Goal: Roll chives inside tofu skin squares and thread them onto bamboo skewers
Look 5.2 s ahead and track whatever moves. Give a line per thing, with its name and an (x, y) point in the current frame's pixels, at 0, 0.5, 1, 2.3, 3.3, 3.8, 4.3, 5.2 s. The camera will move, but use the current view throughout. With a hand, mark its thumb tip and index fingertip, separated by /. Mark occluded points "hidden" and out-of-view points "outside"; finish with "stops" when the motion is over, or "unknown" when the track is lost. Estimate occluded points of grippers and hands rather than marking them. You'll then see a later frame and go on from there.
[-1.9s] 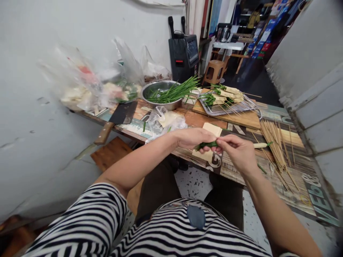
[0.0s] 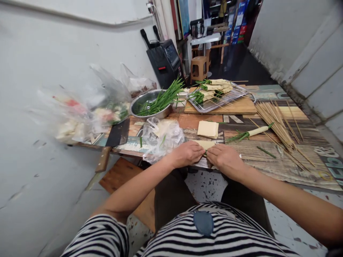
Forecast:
tofu skin square: (206, 146) (206, 145) (206, 146) (202, 144) (202, 144) (199, 145) stops
left hand: (204, 156)/(207, 154) (206, 154)/(205, 153) (206, 151)/(205, 154) (204, 152)/(201, 154) (203, 151)/(200, 154) (201, 152)/(202, 150) (201, 150)/(199, 153) (203, 152)/(201, 151)
right hand: (207, 158)/(210, 159) (208, 151)/(208, 156) (209, 148)/(209, 152) (207, 151)/(208, 153) (206, 153)/(206, 153) (206, 150)/(208, 153) (205, 150)/(207, 152) (205, 147)/(207, 150)

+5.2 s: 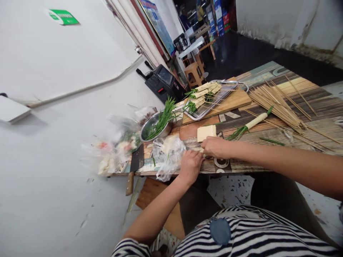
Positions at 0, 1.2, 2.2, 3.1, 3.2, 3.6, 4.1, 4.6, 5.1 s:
tofu skin square: (199, 151) (205, 150) (210, 155) (210, 159) (210, 159) (211, 160) (206, 159) stops
left hand: (204, 157)/(203, 157) (205, 154)/(206, 154) (207, 159)/(208, 161) (208, 166)/(211, 163) (208, 166)/(210, 165) (209, 165)/(209, 166) (206, 167)/(209, 164) stops
right hand: (206, 152)/(209, 154) (213, 149)/(209, 148) (220, 152)/(207, 147) (210, 153)/(211, 153) (210, 153)/(212, 153) (210, 154)/(211, 156) (209, 151)/(210, 151) (214, 168)/(208, 162) (211, 166)/(213, 166)

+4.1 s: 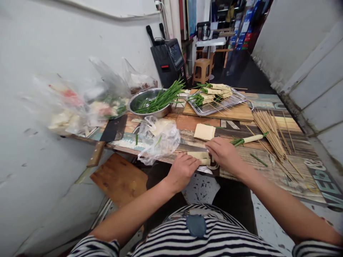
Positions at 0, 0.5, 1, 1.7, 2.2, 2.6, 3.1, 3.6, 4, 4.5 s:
left hand: (199, 165)/(201, 163) (199, 165)/(200, 161) (197, 165)/(198, 162) (197, 161)/(199, 158) (198, 161)/(199, 163) (197, 161)/(196, 162) (195, 159)/(199, 162) (193, 158)/(195, 159) (193, 156)/(194, 157) (198, 157)/(198, 157)
right hand: (207, 150)/(206, 151) (204, 168)/(201, 160) (202, 165)/(202, 165) (202, 161)/(203, 165) (204, 160)/(203, 162) (204, 160)/(202, 163) (202, 161)/(203, 162) (203, 158)/(206, 163) (202, 161)/(201, 160) (201, 156)/(203, 156)

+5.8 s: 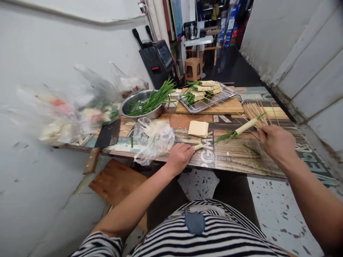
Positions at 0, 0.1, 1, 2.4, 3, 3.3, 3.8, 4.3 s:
tofu skin square: (198, 147) (197, 147) (195, 145) (196, 142) (194, 143) (195, 144) (245, 121) (252, 128)
bamboo skewer with tofu chive roll: (246, 126) (247, 128) (213, 172) (207, 165) (195, 151) (196, 148) (246, 126) (256, 131)
left hand: (195, 151)/(194, 151) (195, 151)/(194, 150) (192, 149)/(198, 144) (192, 146)/(196, 147) (192, 145)/(197, 146) (193, 153)/(197, 146) (241, 132)/(240, 127) (216, 148)/(216, 146)
right hand: (256, 130)/(256, 135) (262, 132)/(258, 135) (226, 182)/(217, 172) (219, 168)/(212, 164) (204, 154)/(201, 154) (203, 154)/(200, 155) (253, 134)/(248, 134) (219, 131)/(216, 133)

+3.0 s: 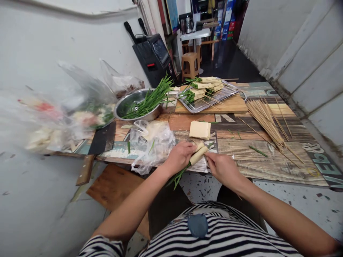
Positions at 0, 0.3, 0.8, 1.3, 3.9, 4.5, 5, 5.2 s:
tofu skin square: (198, 147) (198, 149) (251, 121) (257, 130) stops
bamboo skewer with tofu chive roll: (198, 156) (200, 153) (253, 126) (254, 137) stops
bunch of green chives: hidden hidden hidden hidden (134, 92) (125, 86) (135, 90) (134, 88)
left hand: (195, 149)/(200, 150) (197, 157)/(201, 149) (247, 133)/(246, 127) (222, 152)/(221, 150) unknown
right hand: (209, 158)/(204, 158) (208, 158)/(204, 159) (261, 135)/(255, 134) (224, 134)/(221, 135) (135, 93)/(141, 93) (112, 82)/(132, 81) (122, 92)/(137, 90) (124, 84)/(138, 84)

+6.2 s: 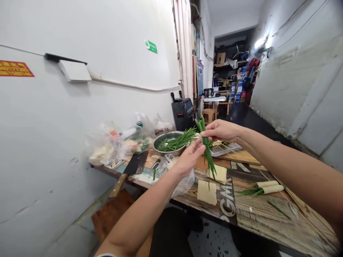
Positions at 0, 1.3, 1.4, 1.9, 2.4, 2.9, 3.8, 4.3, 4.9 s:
bunch of green chives: (206, 146) (217, 174) (218, 175) (229, 165) (227, 174) (220, 180) (208, 195) (208, 194) hidden
right hand: (199, 138)/(210, 139) (225, 171)/(229, 172) (226, 174)/(231, 175) (235, 170)/(238, 172) (229, 179)/(223, 170) (222, 183)/(223, 186) (211, 203)/(210, 196) (210, 198)/(213, 199) (211, 198)/(214, 204)

